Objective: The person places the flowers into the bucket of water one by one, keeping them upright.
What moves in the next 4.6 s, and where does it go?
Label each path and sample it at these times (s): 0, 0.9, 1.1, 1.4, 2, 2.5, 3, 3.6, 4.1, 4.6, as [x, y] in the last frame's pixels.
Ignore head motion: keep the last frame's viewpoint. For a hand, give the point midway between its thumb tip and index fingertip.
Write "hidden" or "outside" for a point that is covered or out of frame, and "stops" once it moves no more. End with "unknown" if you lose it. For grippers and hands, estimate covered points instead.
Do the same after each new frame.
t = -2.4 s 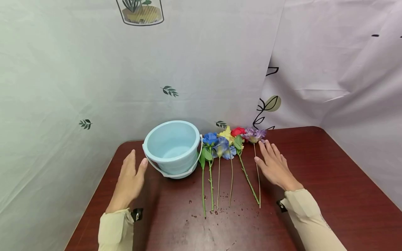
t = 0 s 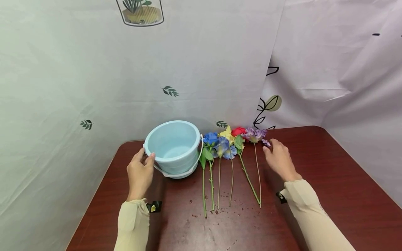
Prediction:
right hand: [267, 144] [261, 143] [260, 144] [259, 145] [257, 149] [255, 155] [255, 158] [258, 158] [259, 157] [258, 154]

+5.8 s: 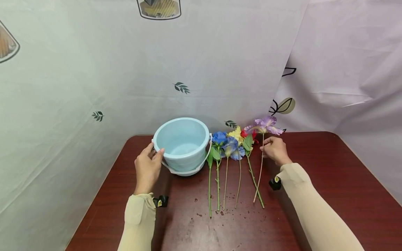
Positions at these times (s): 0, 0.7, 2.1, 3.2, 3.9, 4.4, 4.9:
purple iris flower: [264, 127] [265, 122] [270, 106] [273, 97] [270, 89] [262, 82] [255, 78]
right hand: [262, 146] [259, 142] [256, 126] [254, 116] [248, 109] [239, 102] [232, 100]

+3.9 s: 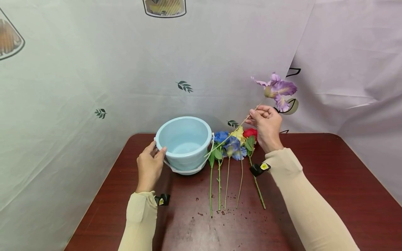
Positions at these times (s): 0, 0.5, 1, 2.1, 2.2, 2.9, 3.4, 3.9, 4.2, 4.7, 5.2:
purple iris flower: [274, 89] [267, 82] [259, 78] [254, 77] [253, 76] [241, 76] [232, 76] [220, 78] [212, 81] [202, 86] [190, 90]
right hand: [252, 109] [243, 102] [236, 99] [231, 97] [230, 98] [223, 99] [216, 101] [208, 104] [202, 107] [195, 111] [186, 115]

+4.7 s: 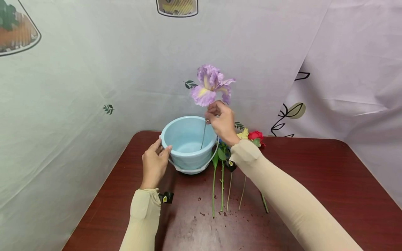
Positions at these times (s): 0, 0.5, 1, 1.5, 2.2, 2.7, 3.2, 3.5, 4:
purple iris flower: [211, 86] [198, 90] [186, 95] [183, 97] [183, 98] [177, 97] [167, 100] [165, 101] [158, 105]
right hand: [203, 111] [193, 115] [186, 119] [183, 123] [181, 123] [176, 123] [171, 126] [170, 128] [167, 129]

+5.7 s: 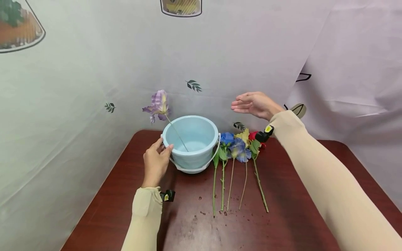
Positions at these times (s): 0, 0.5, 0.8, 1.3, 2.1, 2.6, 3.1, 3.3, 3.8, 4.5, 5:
red rose: [254, 138] [254, 138] [254, 138] [254, 138] [254, 138] [254, 138] [257, 139] [257, 139] [260, 139] [266, 132] [267, 127]
right hand: [235, 97] [250, 111] [255, 122] [260, 140] [260, 151] [256, 154] [254, 155] [254, 155] [257, 154] [260, 147] [261, 140]

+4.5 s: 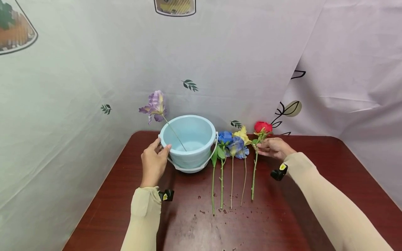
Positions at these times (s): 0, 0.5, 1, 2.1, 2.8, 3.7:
red rose: [263, 130] [264, 125] [265, 117] [255, 100] [240, 83] [224, 63]
right hand: [257, 145] [258, 138] [257, 130] [245, 114] [229, 100] [207, 82]

